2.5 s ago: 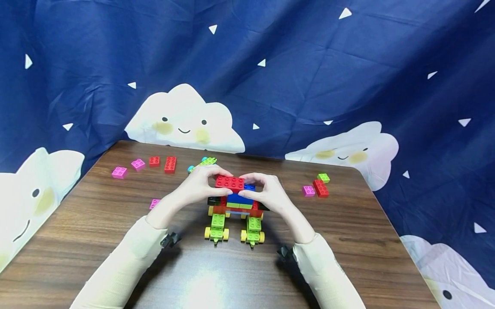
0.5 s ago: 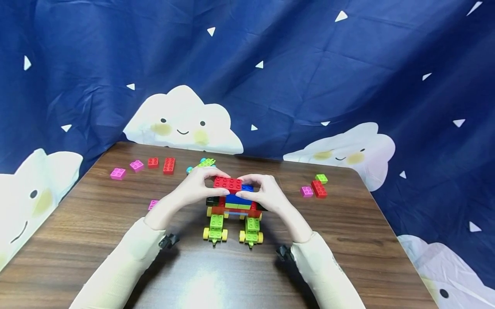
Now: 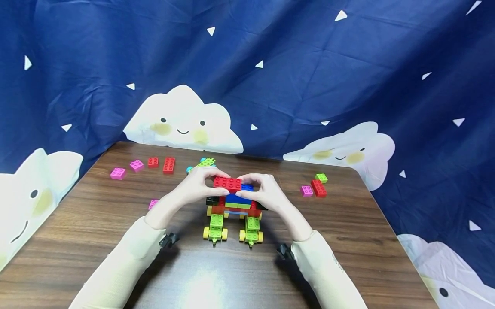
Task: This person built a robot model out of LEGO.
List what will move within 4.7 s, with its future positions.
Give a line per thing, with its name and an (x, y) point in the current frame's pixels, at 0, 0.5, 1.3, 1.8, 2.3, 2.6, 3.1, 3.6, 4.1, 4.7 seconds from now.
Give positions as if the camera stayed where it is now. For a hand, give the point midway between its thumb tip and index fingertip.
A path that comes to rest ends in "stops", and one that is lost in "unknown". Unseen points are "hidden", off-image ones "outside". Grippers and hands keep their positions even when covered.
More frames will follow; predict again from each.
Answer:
red 2x4 LEGO brick: (319, 188) (319, 188) (319, 188) (319, 188) (319, 188) (319, 188) (318, 187) (318, 187) (320, 190) (310, 176)
right hand: (243, 186) (243, 186) (253, 181) (303, 167) (328, 173) (330, 182) (326, 189) (326, 191) (330, 192) (319, 178)

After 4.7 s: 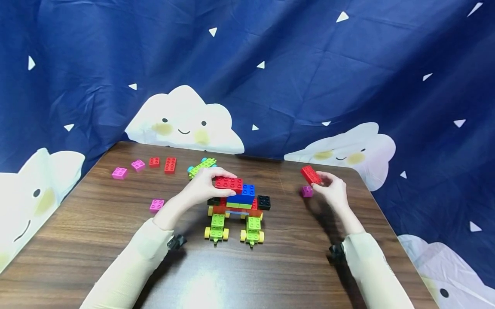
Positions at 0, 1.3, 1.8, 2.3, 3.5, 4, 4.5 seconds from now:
red 2x4 LEGO brick: (311, 176) (260, 182) (258, 184) stops
right hand: (320, 178) (271, 182) (268, 185) (267, 185) (257, 185) stops

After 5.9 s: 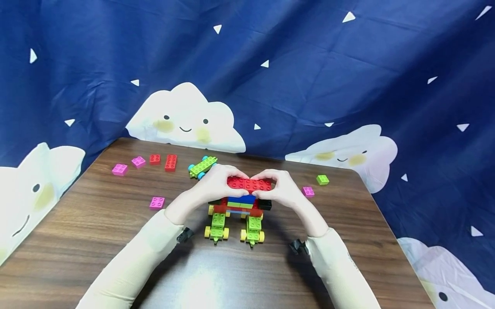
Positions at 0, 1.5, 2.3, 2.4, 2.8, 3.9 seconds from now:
left hand: (253, 186) (223, 151) (188, 144) (186, 144) (181, 149) (178, 160)

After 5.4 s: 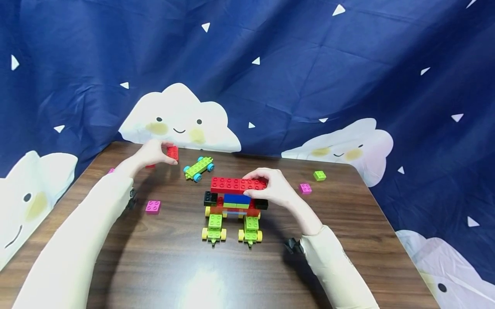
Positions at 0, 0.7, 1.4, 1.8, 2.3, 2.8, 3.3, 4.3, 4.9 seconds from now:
red 2x4 LEGO brick: (172, 154) (203, 151) (234, 175) (238, 177) (242, 171) (240, 169) (241, 167) (241, 173) (239, 178)
left hand: (181, 153) (211, 150) (242, 172) unknown
right hand: (250, 185) (250, 183) (252, 174) (252, 174) (255, 169) (253, 167) (253, 165) (256, 173) (254, 178)

